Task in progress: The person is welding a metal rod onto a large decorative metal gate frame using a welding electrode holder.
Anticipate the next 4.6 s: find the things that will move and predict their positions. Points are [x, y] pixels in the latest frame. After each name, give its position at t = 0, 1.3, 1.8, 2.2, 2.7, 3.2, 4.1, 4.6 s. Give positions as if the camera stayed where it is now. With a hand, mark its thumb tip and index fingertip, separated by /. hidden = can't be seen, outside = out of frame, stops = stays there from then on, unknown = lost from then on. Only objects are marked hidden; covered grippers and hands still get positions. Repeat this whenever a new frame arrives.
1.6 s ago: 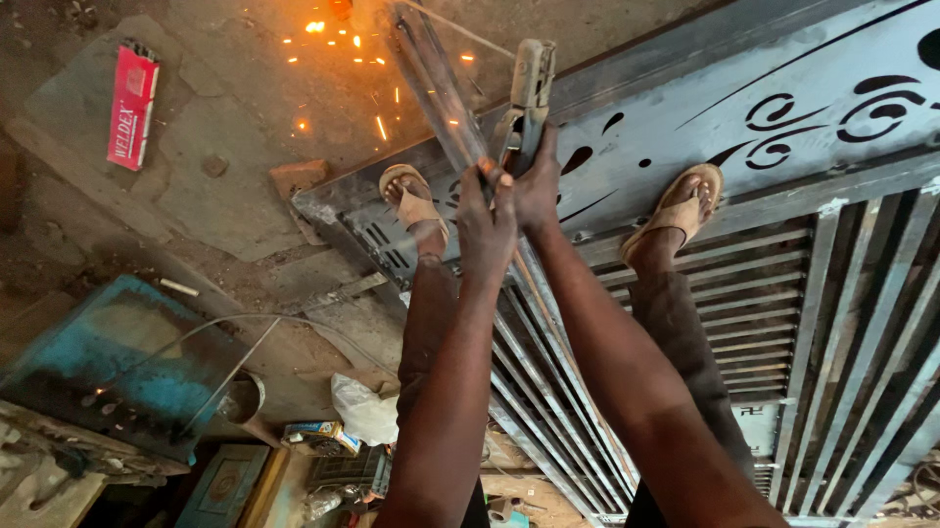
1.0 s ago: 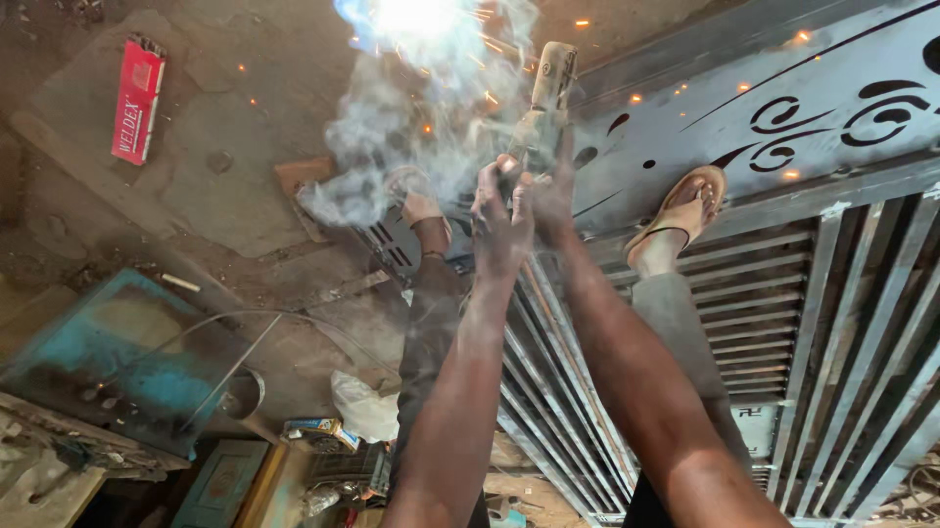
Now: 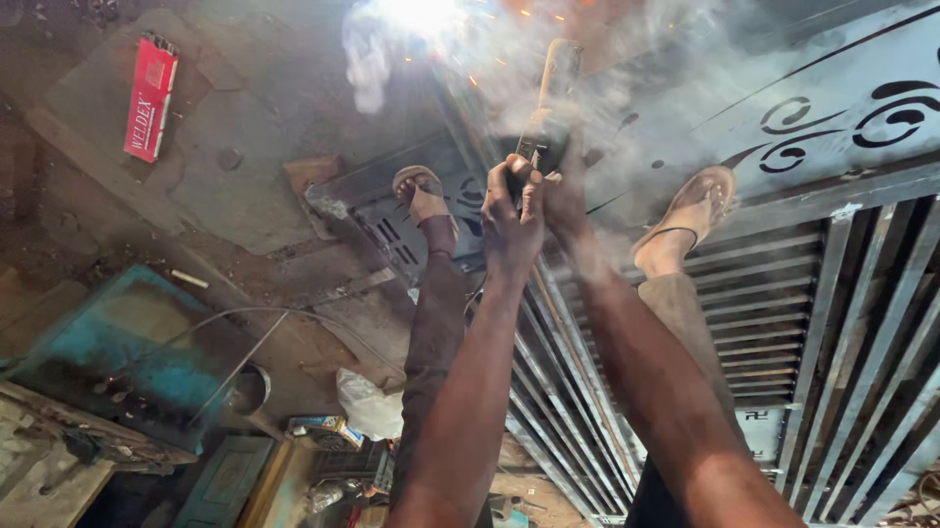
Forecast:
left hand: [535, 175]/[513, 162] [297, 162]/[202, 174] [371, 177]/[304, 172] [381, 164]/[324, 156] [386, 161]/[339, 146] [396, 196]/[356, 173] [517, 192]/[500, 157] [511, 184]/[494, 159]
right hand: [533, 163]/[531, 170] [507, 156]/[539, 120] [512, 153]/[543, 114] [513, 154]/[544, 114] [509, 158]/[540, 120] [513, 153]/[541, 116] [516, 151]/[536, 115] [516, 153]/[546, 116]

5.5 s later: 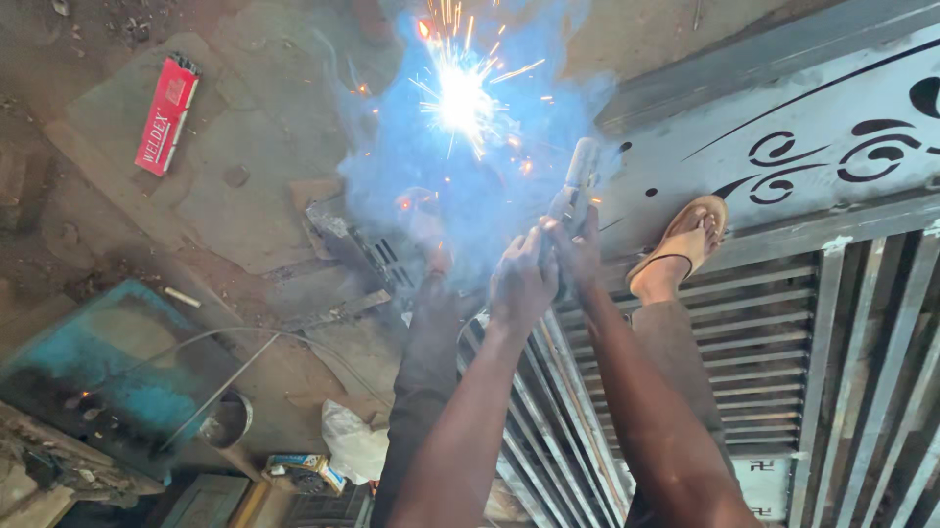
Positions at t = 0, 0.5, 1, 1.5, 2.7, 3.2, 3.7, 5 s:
right hand: [549, 222]/[566, 202] [546, 234]/[562, 212] [545, 221]/[563, 205] [544, 219]/[560, 201] [546, 222]/[556, 206] [539, 221]/[562, 199] [538, 220]/[561, 191] [533, 233]/[569, 212]

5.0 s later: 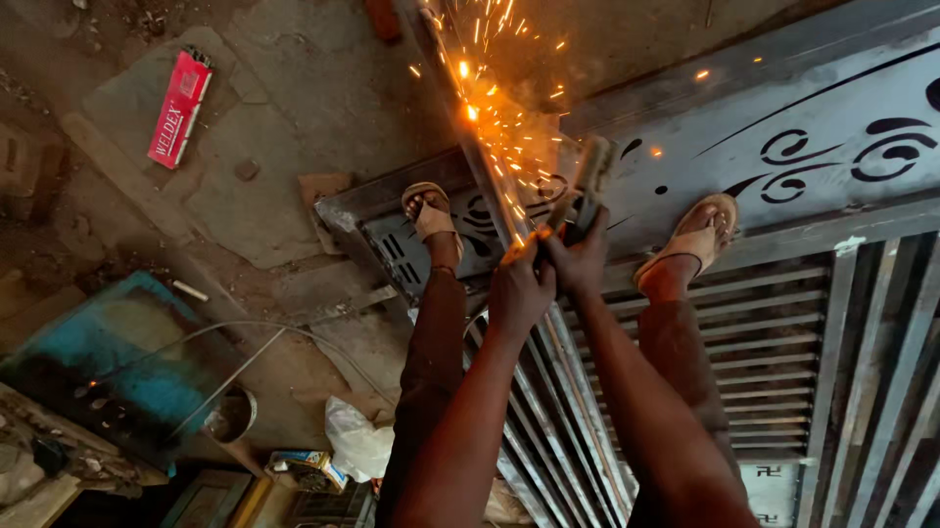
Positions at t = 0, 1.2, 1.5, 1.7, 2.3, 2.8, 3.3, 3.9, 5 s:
welding electrode holder with electrode: [580, 201] [578, 249] [579, 247] [578, 247] [578, 247] [577, 246] [578, 245] [576, 243] [577, 233]
left hand: [549, 257]/[536, 229] [561, 293]/[549, 265] [562, 289]/[550, 261] [560, 292]/[550, 267] [561, 290]/[552, 263] [559, 291]/[549, 265] [558, 292]/[547, 266] [561, 285]/[550, 260] [565, 276]/[554, 261]
right hand: [543, 227]/[579, 207] [554, 261]/[573, 251] [555, 260]/[574, 248] [555, 259]/[574, 244] [554, 260]/[572, 246] [552, 261]/[573, 247] [553, 259]/[574, 247] [554, 255]/[574, 243] [557, 248]/[575, 233]

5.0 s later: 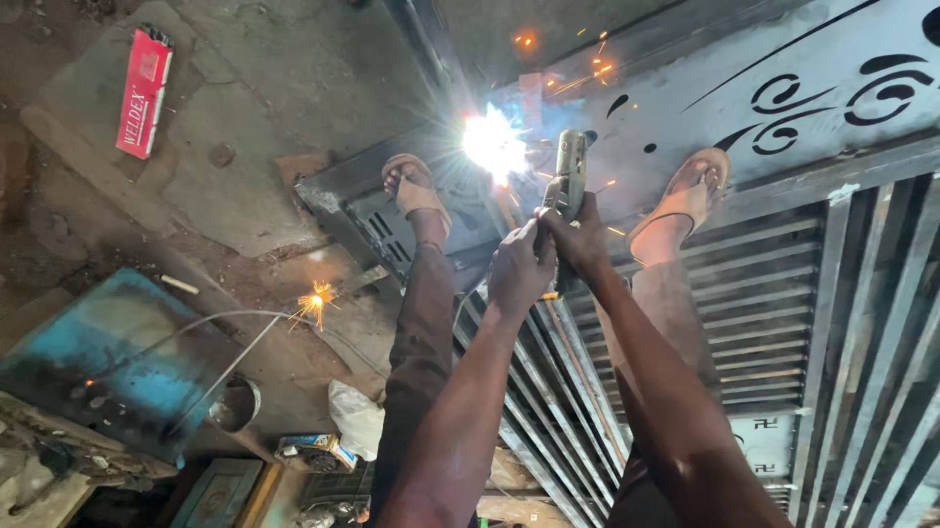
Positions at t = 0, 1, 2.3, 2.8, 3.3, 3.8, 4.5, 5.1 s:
welding electrode holder with electrode: [564, 197] [575, 282] [577, 279] [577, 275] [575, 274] [574, 272] [579, 321] [582, 322]
left hand: [553, 241]/[542, 226] [547, 315]/[541, 295] [561, 310]/[552, 300] [556, 308]/[551, 296] [556, 306]/[550, 299] [550, 304]/[546, 297] [549, 355]/[543, 338] [552, 348]/[549, 333]
right hand: [544, 213]/[563, 196] [552, 287]/[569, 278] [558, 281]/[568, 266] [557, 279]/[572, 264] [553, 277]/[564, 262] [551, 279]/[566, 260] [553, 328]/[579, 319] [567, 335]/[581, 314]

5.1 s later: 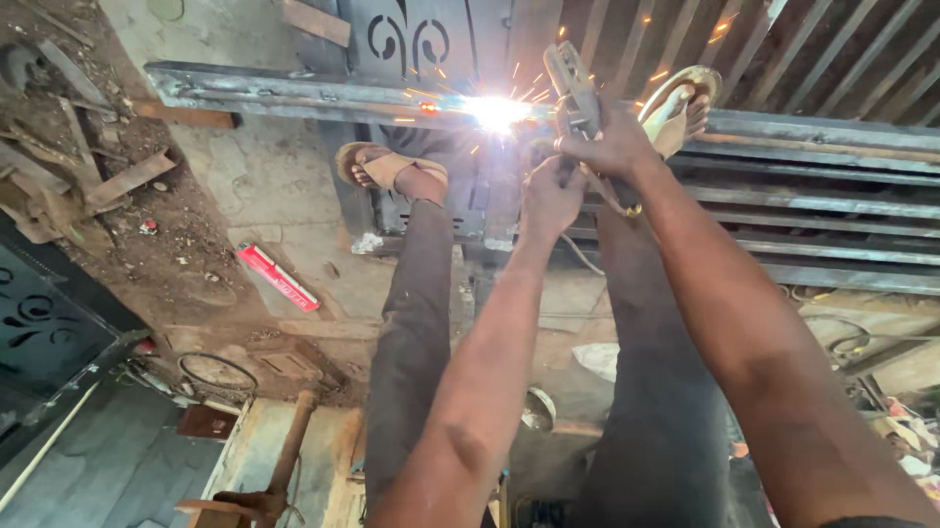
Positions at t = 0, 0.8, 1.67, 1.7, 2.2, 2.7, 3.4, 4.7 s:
welding electrode holder with electrode: [582, 111] [580, 102] [574, 104] [574, 104] [570, 105] [572, 106] [614, 208] [655, 260]
left hand: [581, 171]/[572, 159] [582, 163]/[578, 155] [582, 158]/[579, 155] [582, 157]/[581, 155] [570, 168]/[558, 156] [586, 161]/[561, 148] [632, 243]/[641, 235] [695, 251]/[669, 223]
right hand: [563, 145]/[579, 103] [564, 133]/[578, 60] [557, 134]/[576, 85] [555, 134]/[579, 81] [558, 145]/[559, 121] [565, 157]/[565, 128] [624, 246]/[624, 207] [694, 276]/[655, 254]

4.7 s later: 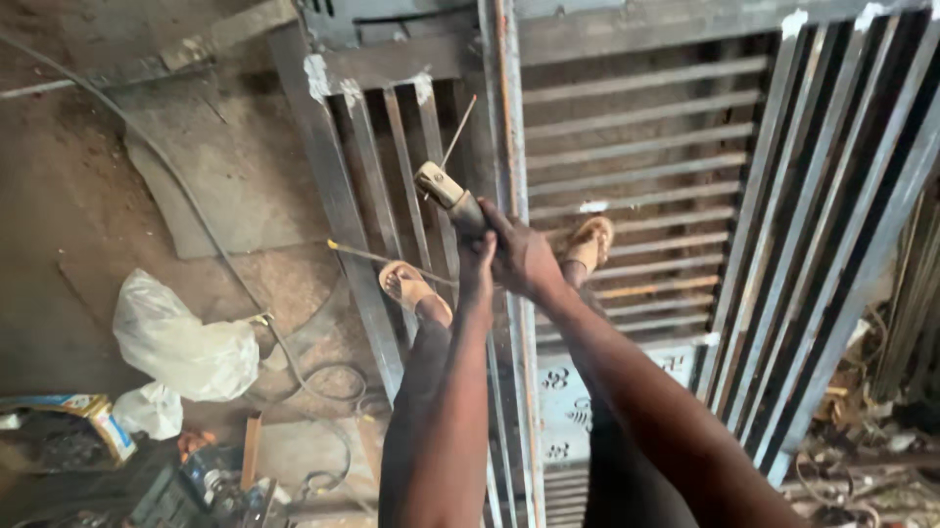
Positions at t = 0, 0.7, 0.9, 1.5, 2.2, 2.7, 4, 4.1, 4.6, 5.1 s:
welding electrode holder with electrode: [463, 210] [478, 77] [474, 75] [460, 79] [463, 77] [462, 73] [456, 0] outside outside outside
left hand: [492, 232]/[476, 212] [498, 103]/[509, 104] [495, 100]/[505, 103] [465, 100]/[480, 95] [475, 104]/[488, 104] [475, 91]/[480, 88] [487, 20]/[472, 29] outside/[467, 8] outside outside
right hand: [486, 239]/[487, 197] [501, 92]/[491, 57] [501, 100]/[490, 65] [468, 105]/[478, 76] [472, 99]/[480, 72] [472, 96]/[469, 85] [495, 37]/outside [493, 18]/outside [471, 1]/outside [472, 8]/outside

